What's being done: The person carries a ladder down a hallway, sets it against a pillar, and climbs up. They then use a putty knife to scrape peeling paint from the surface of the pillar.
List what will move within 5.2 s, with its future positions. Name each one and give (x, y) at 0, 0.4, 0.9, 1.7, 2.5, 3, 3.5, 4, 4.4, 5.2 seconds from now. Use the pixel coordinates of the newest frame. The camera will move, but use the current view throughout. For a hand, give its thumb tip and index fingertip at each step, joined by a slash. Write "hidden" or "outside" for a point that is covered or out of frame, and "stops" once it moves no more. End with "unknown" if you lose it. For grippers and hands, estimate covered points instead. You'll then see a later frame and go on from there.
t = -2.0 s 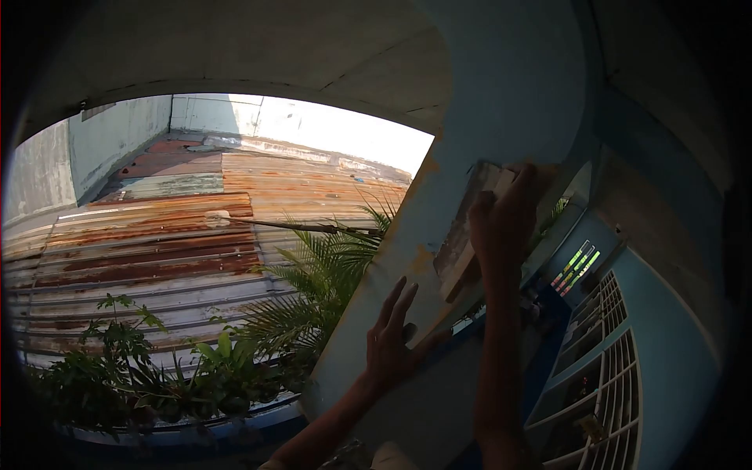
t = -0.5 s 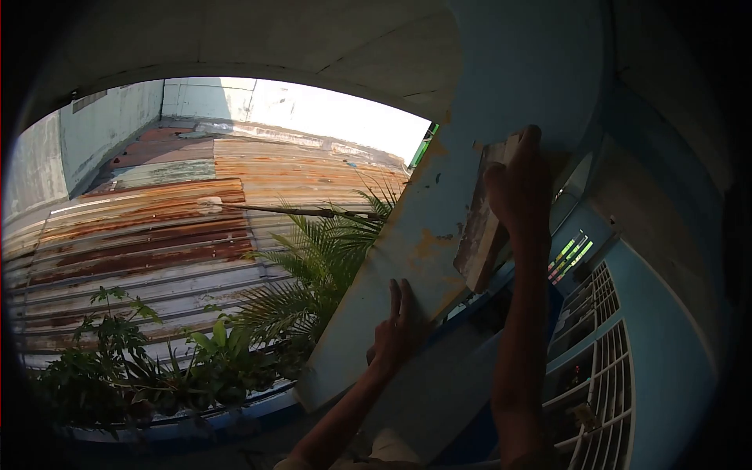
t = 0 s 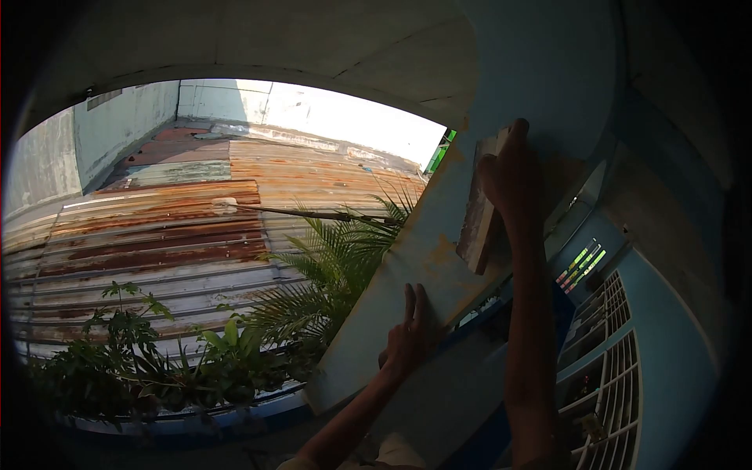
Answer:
wide metal putty knife: (483, 204) (503, 216) (472, 217) (439, 256) (446, 232) (454, 200) (444, 237) (451, 237) (464, 234) (468, 201)
left hand: (446, 329)/(415, 288) (447, 330)/(415, 288) (444, 334)/(415, 289) (424, 263)/(445, 232) (440, 246)/(470, 202) (447, 225)/(474, 183) (439, 253)/(468, 213) (443, 250)/(472, 208) (451, 239)/(487, 197) (459, 230)/(483, 186)
right hand: (496, 161)/(517, 138) (505, 164)/(524, 140) (480, 177)/(497, 152) (454, 272)/(468, 274) (526, 249)/(536, 230) (524, 253)/(529, 235) (510, 258)/(528, 237) stops

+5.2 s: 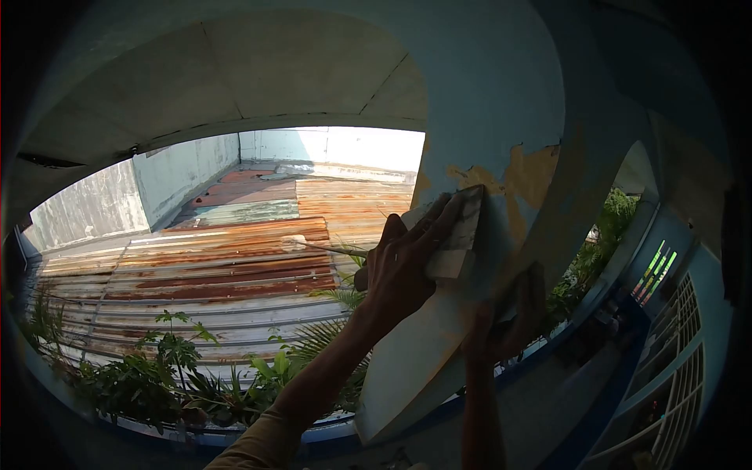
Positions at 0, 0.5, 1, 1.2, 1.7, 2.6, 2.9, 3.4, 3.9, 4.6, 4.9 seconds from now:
wide metal putty knife: (442, 235) (436, 267) (443, 262) (459, 188) (442, 270) (441, 257) (437, 266) (432, 223) (430, 251) (432, 259) (437, 231)
left hand: (439, 270)/(455, 214) (435, 284)/(452, 230) (442, 273)/(458, 209) (442, 237)/(464, 165) (436, 294)/(457, 237) (428, 275)/(452, 212) (429, 279)/(447, 220) (427, 261)/(439, 202) (423, 274)/(440, 219) (432, 281)/(443, 224) (425, 255)/(448, 196)

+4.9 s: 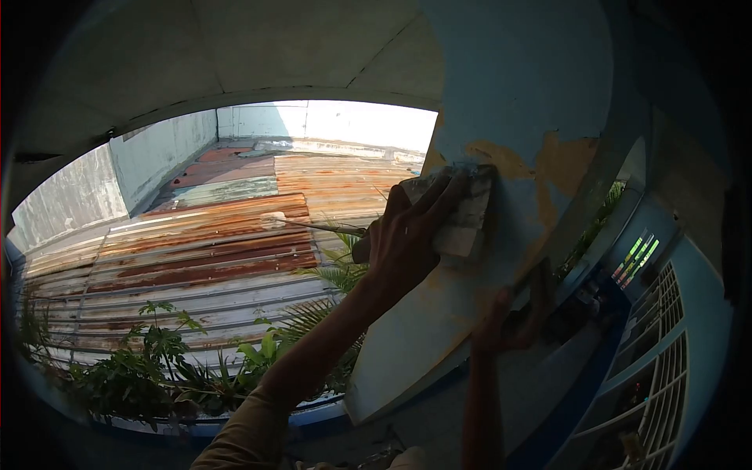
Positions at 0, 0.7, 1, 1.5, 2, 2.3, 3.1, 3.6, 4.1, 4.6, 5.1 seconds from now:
wide metal putty knife: (448, 210) (455, 234) (464, 170) (433, 271) (423, 222) (424, 237) (432, 210) (437, 148) (431, 193) (440, 150) (432, 160)
left hand: (433, 235)/(462, 174) (442, 251)/(470, 187) (434, 210)/(472, 140) (431, 279)/(448, 227) (405, 251)/(431, 190) (414, 251)/(433, 197) (412, 227)/(446, 164) (414, 187)/(443, 122) (415, 213)/(448, 158) (423, 179)/(441, 114) (426, 192)/(438, 137)

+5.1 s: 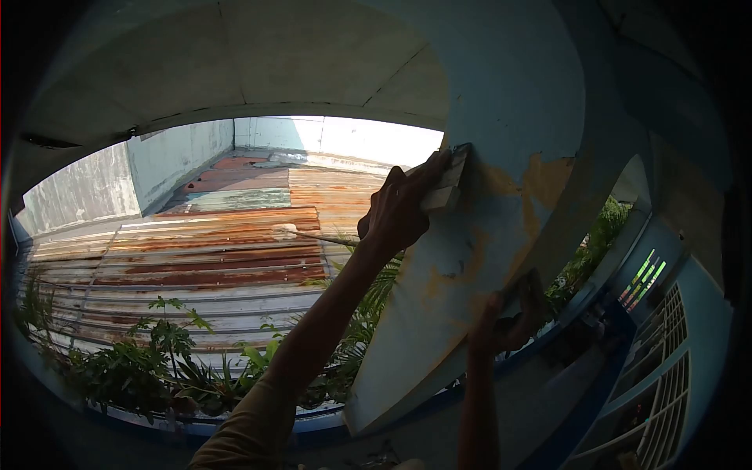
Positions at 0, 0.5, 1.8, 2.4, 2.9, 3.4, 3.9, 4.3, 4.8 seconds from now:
wide metal putty knife: (438, 180) (432, 200) (463, 252) (469, 251) (467, 261) (472, 218) (470, 222) (467, 238) (481, 167)
left hand: (432, 208)/(444, 159) (422, 215)/(445, 170) (458, 255)/(487, 205) (458, 271)/(489, 218) (460, 273)/(488, 213) (459, 243)/(491, 182) (459, 243)/(487, 181) (449, 258)/(485, 197) (469, 201)/(492, 134)

